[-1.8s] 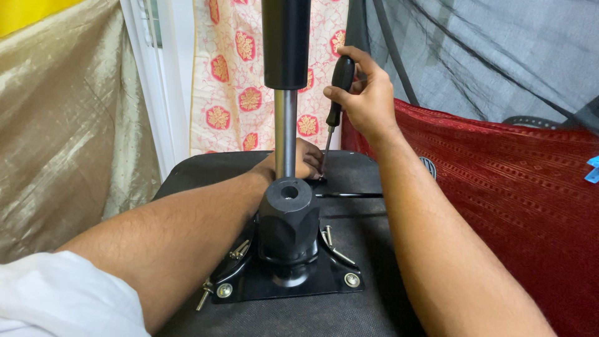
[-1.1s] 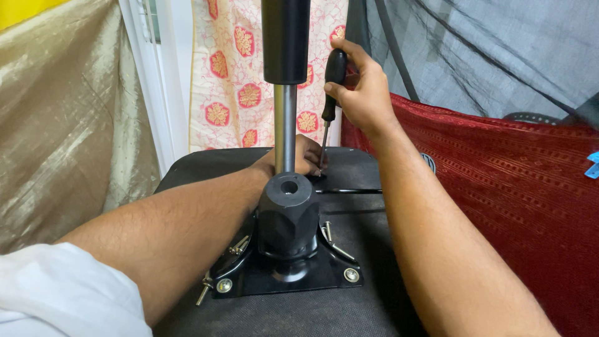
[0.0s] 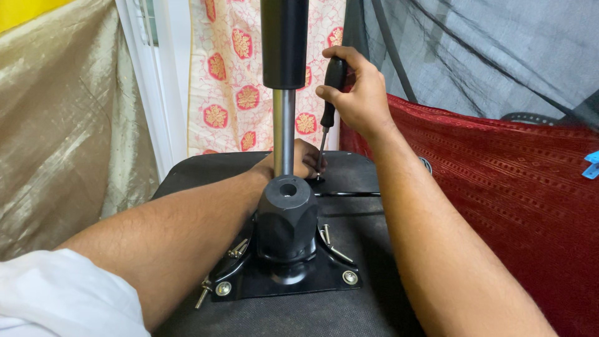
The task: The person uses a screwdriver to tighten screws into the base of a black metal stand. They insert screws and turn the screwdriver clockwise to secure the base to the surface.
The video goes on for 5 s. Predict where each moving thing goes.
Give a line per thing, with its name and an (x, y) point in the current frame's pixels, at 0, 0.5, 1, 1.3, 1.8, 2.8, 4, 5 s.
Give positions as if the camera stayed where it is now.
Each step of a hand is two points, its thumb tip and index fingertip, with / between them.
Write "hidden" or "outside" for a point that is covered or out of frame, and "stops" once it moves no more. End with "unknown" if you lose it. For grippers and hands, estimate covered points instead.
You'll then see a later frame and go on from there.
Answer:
right hand: (321, 95)/(329, 59) (327, 91)/(333, 58) (333, 88)/(339, 57) (331, 85)/(336, 49) (333, 87)/(343, 52) (335, 91)/(343, 48) (332, 97)/(340, 58) (330, 97)/(335, 55)

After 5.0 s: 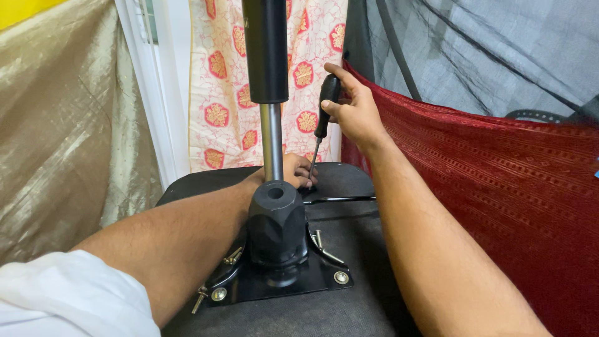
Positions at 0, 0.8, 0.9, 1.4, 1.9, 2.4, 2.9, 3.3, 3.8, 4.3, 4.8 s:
right hand: (322, 106)/(325, 66) (316, 100)/(320, 67) (318, 100)/(322, 65) (324, 104)/(334, 67) (324, 109)/(331, 69) (314, 109)/(323, 68) (314, 106)/(323, 71) (313, 108)/(318, 69) stops

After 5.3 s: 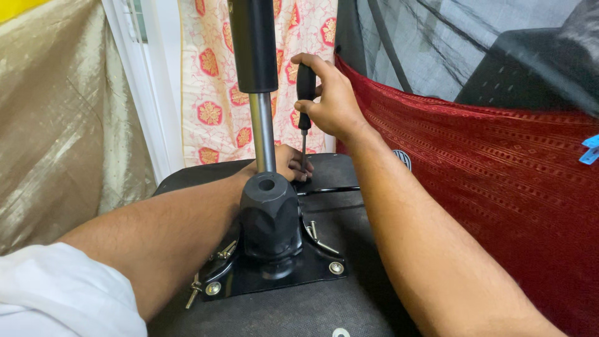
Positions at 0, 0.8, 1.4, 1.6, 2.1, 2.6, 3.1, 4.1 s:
right hand: (296, 106)/(292, 58) (300, 94)/(297, 53) (308, 95)/(308, 60) (308, 94)/(318, 61) (305, 96)/(317, 60) (303, 101)/(314, 64) (302, 100)/(311, 62) (305, 91)/(310, 61)

